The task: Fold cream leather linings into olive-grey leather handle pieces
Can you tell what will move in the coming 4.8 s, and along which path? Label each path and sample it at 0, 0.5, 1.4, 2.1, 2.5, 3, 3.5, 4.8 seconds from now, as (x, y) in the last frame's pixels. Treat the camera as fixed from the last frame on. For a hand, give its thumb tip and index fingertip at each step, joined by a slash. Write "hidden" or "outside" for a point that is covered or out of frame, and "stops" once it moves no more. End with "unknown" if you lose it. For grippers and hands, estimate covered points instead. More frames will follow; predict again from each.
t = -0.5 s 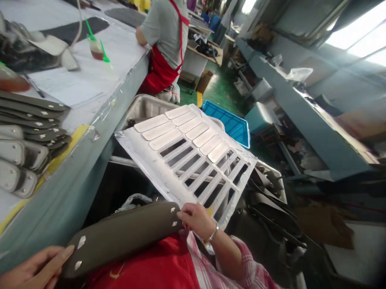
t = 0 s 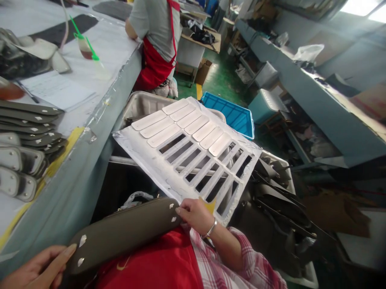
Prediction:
right hand: (178, 209)/(181, 215) (178, 210)/(182, 216) (179, 210)/(181, 216) (170, 209)/(178, 210) (165, 210)/(175, 212) (165, 210)/(174, 212) (66, 288)/(74, 228) (176, 212)/(171, 202)

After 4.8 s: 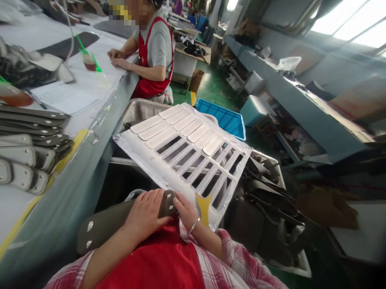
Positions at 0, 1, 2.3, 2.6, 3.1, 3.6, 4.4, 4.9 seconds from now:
left hand: (170, 216)/(165, 192) (95, 248)/(101, 209) (89, 257)/(92, 208) (95, 248)/(100, 209) (95, 245)/(98, 210) (84, 247)/(90, 209) (76, 230)/(69, 232) (74, 235)/(65, 244)
right hand: (174, 199)/(169, 192) (144, 234)/(139, 197) (108, 241)/(106, 210) (108, 241)/(106, 210) (100, 231)/(107, 208) (100, 221)/(108, 208) (99, 223)/(96, 207) (98, 224)/(94, 209)

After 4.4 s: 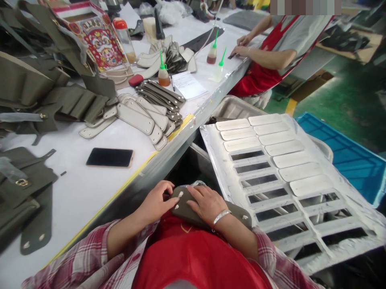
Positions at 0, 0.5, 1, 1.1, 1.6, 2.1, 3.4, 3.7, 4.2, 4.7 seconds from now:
olive-grey leather handle piece: (208, 208) (210, 208) (206, 210) (209, 212) (210, 212) (213, 218) (209, 214) (214, 218) (218, 221) (216, 214)
left hand: (177, 198)/(172, 196) (174, 199)/(169, 203) (181, 198)/(191, 188) (196, 207)/(203, 193) (205, 228)/(209, 198) (182, 232)/(192, 208) (194, 239)/(199, 216) (200, 238)/(205, 217) (207, 233)/(218, 207) (207, 228)/(213, 201)
right hand: (188, 202)/(187, 186) (187, 203)/(185, 187) (212, 233)/(213, 199) (212, 232)/(212, 200) (212, 235)/(207, 204) (243, 255)/(237, 226) (206, 242)/(206, 217) (215, 248)/(215, 220) (220, 244)/(223, 207) (223, 238)/(224, 203)

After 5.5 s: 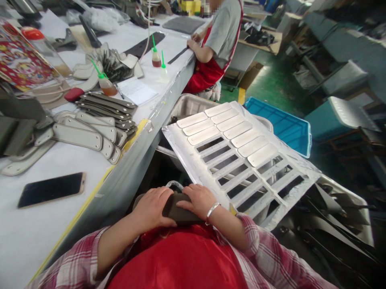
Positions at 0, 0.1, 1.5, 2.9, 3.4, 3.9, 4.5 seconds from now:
left hand: (175, 223)/(174, 195) (175, 224)/(174, 195) (178, 225)/(184, 222) (176, 224)/(179, 197) (179, 215)/(178, 192) (181, 217)/(178, 195) (179, 213)/(174, 197)
right hand: (177, 203)/(184, 195) (177, 199)/(184, 195) (179, 199)/(185, 195) (186, 228)/(188, 194) (185, 221)/(186, 191) (187, 225)/(184, 195) (185, 224)/(183, 195)

